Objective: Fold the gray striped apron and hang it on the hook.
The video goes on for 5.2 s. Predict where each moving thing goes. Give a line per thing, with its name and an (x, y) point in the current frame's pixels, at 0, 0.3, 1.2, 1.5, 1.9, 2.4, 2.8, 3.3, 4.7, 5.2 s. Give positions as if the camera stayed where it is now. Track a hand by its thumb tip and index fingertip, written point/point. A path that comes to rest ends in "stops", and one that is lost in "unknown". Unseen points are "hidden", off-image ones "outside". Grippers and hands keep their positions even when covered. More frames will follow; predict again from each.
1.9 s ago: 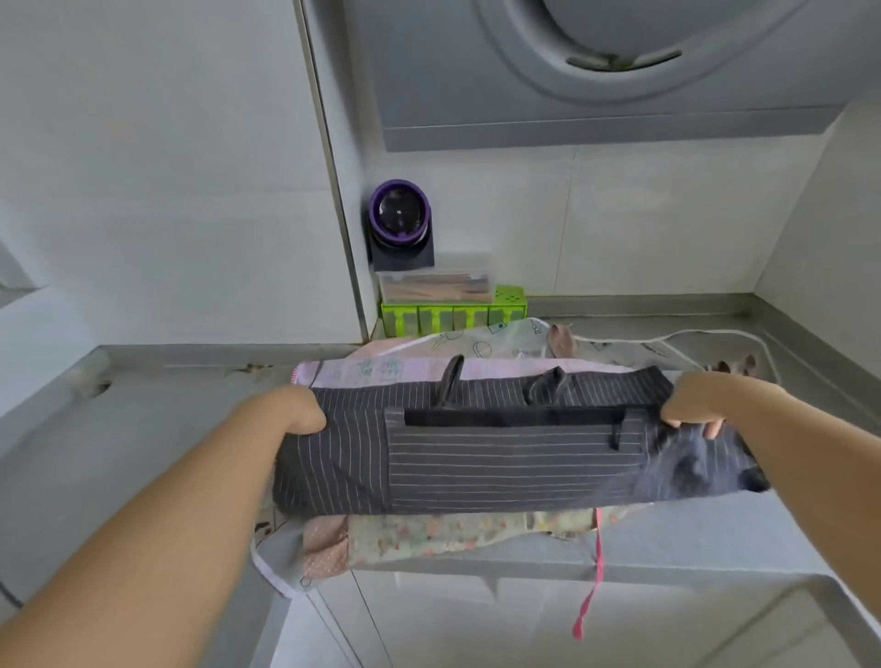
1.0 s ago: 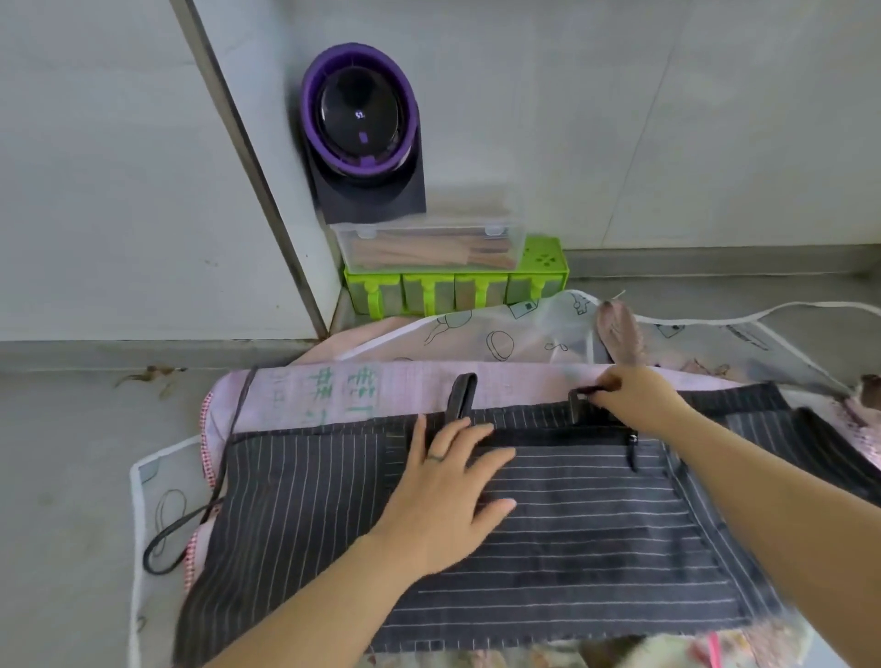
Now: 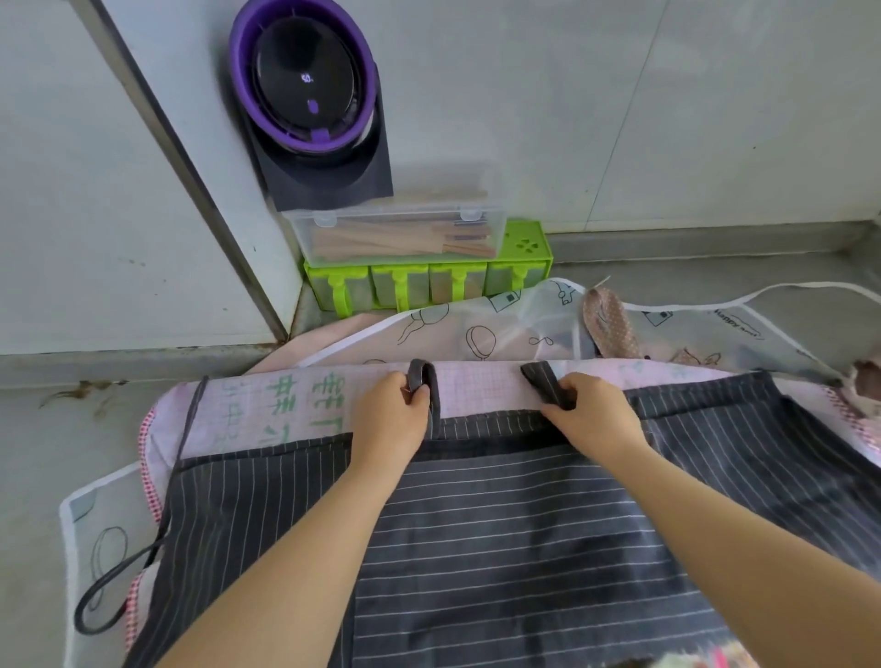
gray striped apron: (502, 540) (499, 538) (505, 521) (504, 536) (503, 531) (512, 525) (501, 523) (525, 543) (524, 544) (532, 606)
left hand: (423, 382)/(415, 407) (422, 378)/(414, 355) (411, 424)/(382, 436) (421, 431)/(368, 429) (468, 477)/(455, 454) (464, 491)/(445, 449) (635, 585)/(597, 497) (641, 606)/(594, 502) (373, 661)/(377, 541) outside/(324, 639)
right hand: (542, 403)/(554, 390) (558, 377)/(579, 347) (547, 406)/(586, 410) (558, 416)/(609, 426) (534, 442)/(549, 420) (617, 438)/(636, 392) (750, 568)/(737, 544) outside (572, 620)/(536, 532) (674, 631)/(661, 629)

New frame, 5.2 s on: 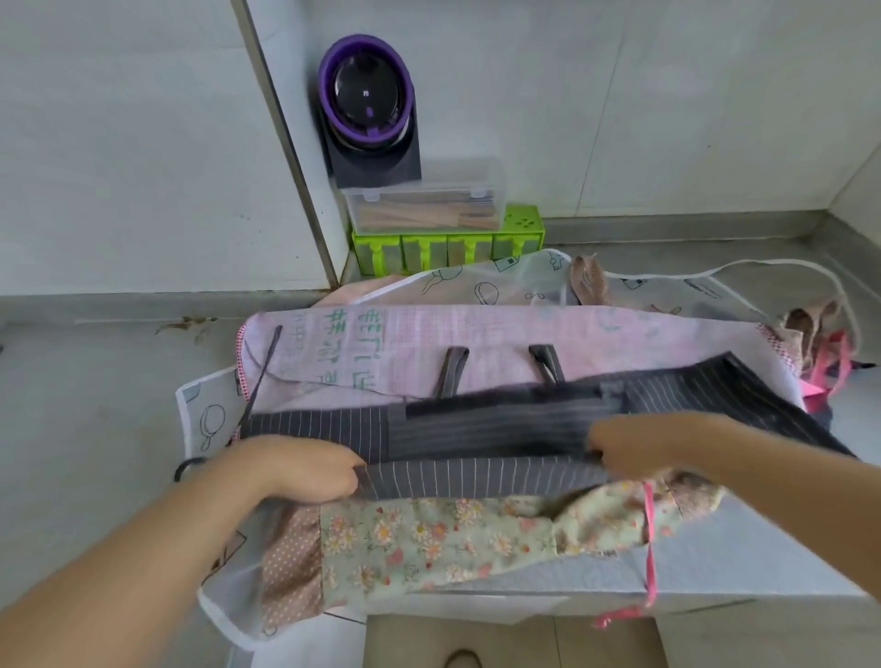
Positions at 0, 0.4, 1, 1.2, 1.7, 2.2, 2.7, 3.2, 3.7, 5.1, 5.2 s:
gray striped apron: (509, 443) (502, 450) (497, 445) (497, 440) (492, 443) (477, 448) (477, 440) (475, 442) (504, 441) (494, 421) (490, 420)
left hand: (346, 481)/(364, 469) (340, 432)/(345, 450) (403, 413)/(389, 426) (404, 394)/(390, 420) (491, 441)/(489, 422) (492, 451)/(490, 419) (497, 449)/(494, 406) (399, 466)/(433, 424) (372, 503)/(427, 449) (317, 416)/(334, 391) (367, 405)/(380, 388)
right hand: (609, 459)/(604, 468) (578, 403)/(577, 410) (562, 394)/(562, 390) (556, 391)/(561, 396) (532, 407)/(544, 414) (636, 414)/(656, 442) (514, 475)/(497, 455) (513, 506)/(489, 453) (584, 504)/(539, 452) (507, 404)/(526, 410) (499, 404)/(519, 411)

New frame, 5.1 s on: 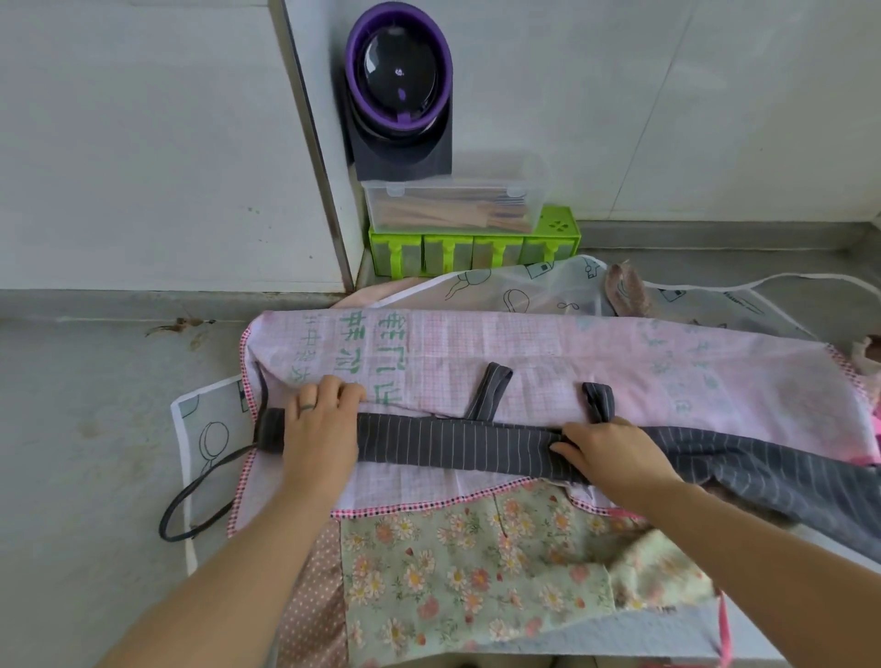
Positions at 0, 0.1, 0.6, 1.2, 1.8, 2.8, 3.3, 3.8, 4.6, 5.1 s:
gray striped apron: (534, 452) (531, 451) (503, 455) (487, 453) (489, 450) (501, 450) (506, 442) (595, 228) hidden hidden
left hand: (333, 439)/(352, 411) (391, 430)/(407, 411) (508, 442)/(499, 441) (509, 426)/(495, 438) (501, 422)/(496, 432) (520, 416)/(504, 425) (518, 404)/(508, 420) outside unknown
right hand: (550, 433)/(568, 438) (541, 433)/(560, 440) (597, 518)/(587, 460) (703, 464)/(694, 465) (655, 440)/(674, 465) (547, 438)/(541, 432) (523, 412)/(529, 430) (625, 31)/(651, 86) unknown

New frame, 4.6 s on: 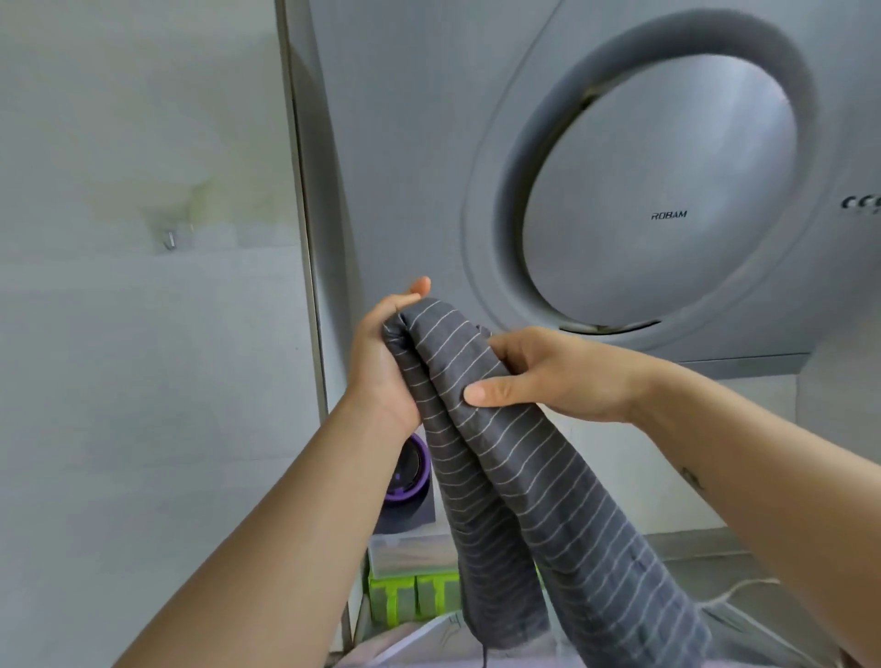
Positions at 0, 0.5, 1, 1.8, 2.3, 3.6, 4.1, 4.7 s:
gray striped apron: (523, 482) (503, 429) (483, 405) (450, 470) (424, 482) (516, 383) (493, 461) (486, 415)
left hand: (425, 289)/(436, 283) (430, 202)/(464, 210) (474, 355)/(477, 330) (461, 432)/(468, 426) (436, 423)/(439, 411) (495, 481)/(523, 461) (454, 405)/(515, 449) (476, 413)/(496, 421)
right hand: (458, 401)/(446, 395) (451, 342)/(440, 348) (450, 252)/(463, 261) (464, 380)/(474, 392) (449, 406)/(454, 439) (528, 376)/(518, 358) (544, 383)/(495, 384) (487, 376)/(472, 397)

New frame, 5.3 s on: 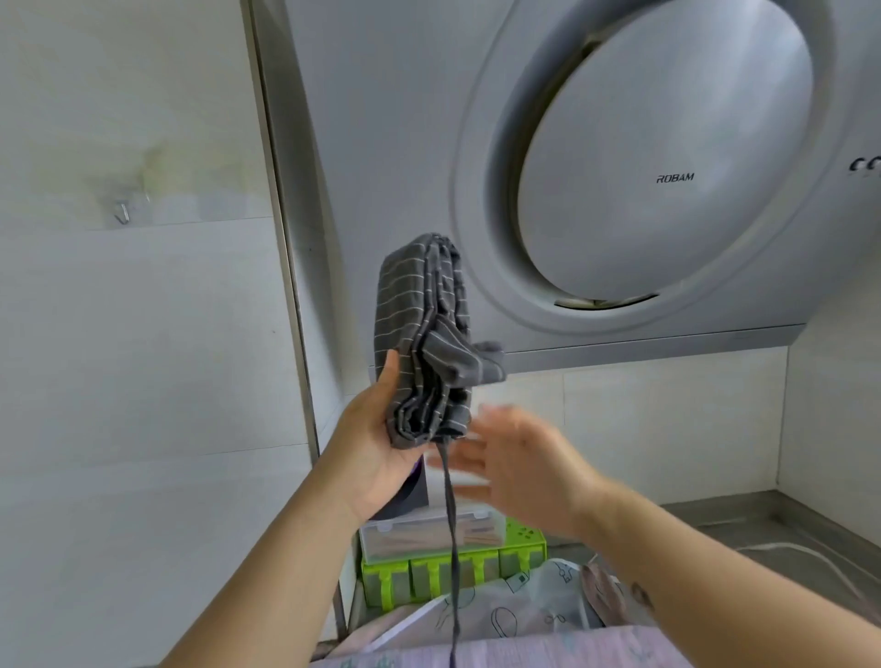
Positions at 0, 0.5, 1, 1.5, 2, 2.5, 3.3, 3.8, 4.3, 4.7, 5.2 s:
gray striped apron: (424, 342) (424, 415) (473, 467) (499, 423) (449, 412) (485, 472) (478, 454) (459, 422) (448, 409) (475, 407) (473, 373)
left hand: (405, 354)/(460, 360) (412, 413)/(430, 429) (470, 464)/(462, 448) (465, 435)/(478, 388) (431, 408)/(429, 393) (482, 468)/(476, 432) (482, 480)/(475, 429) (428, 380)/(427, 380) (455, 418)/(473, 404) (473, 413)/(462, 379) (482, 383)/(455, 344)
right hand: (462, 413)/(421, 431) (487, 403)/(494, 435) (469, 397)/(497, 426) (489, 454)/(520, 448) (499, 435)/(502, 469) (505, 449)/(534, 455) (474, 409)/(483, 426) (480, 404)/(491, 411) (512, 389)/(510, 404) (485, 396)/(498, 410) (487, 350)/(494, 353)

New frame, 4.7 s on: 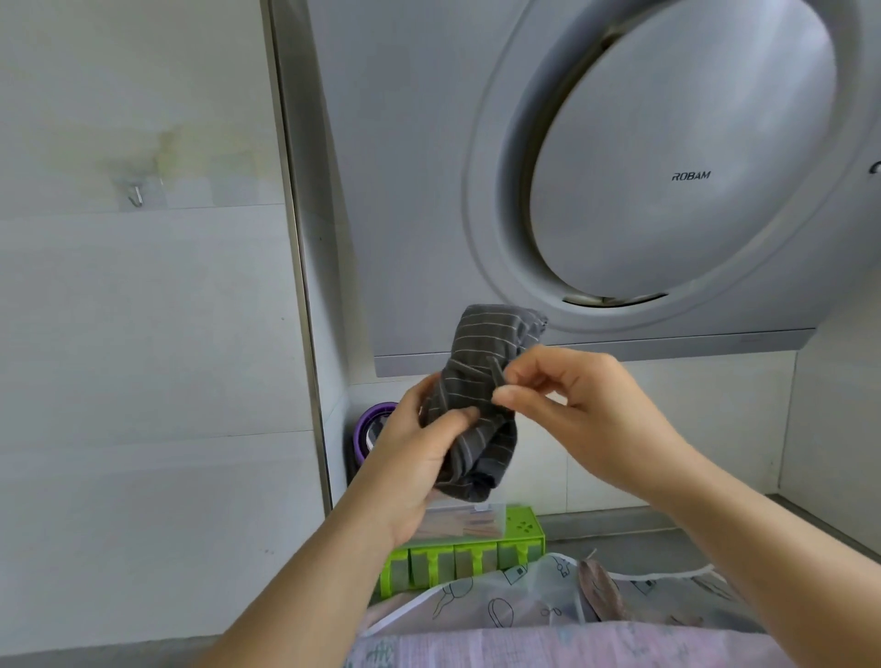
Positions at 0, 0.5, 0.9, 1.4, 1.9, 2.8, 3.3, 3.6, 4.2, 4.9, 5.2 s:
gray striped apron: (482, 399) (480, 366) (480, 337) (449, 356) (457, 380) (447, 376) (475, 371) (523, 407) outside outside outside
left hand: (480, 405)/(469, 372) (489, 376)/(463, 337) (486, 348)/(460, 305) (458, 363)/(435, 317) (463, 380)/(453, 347) (448, 369)/(458, 354) (482, 390)/(451, 323) (480, 375)/(421, 310) (732, 377)/(743, 371) outside outside
right hand: (492, 389)/(506, 403) (495, 343)/(503, 346) (503, 304)/(493, 300) (483, 324)/(485, 342) (453, 366)/(485, 360) (491, 354)/(484, 360) (504, 347)/(492, 345) (511, 381)/(481, 378) outside/(821, 483) outside outside

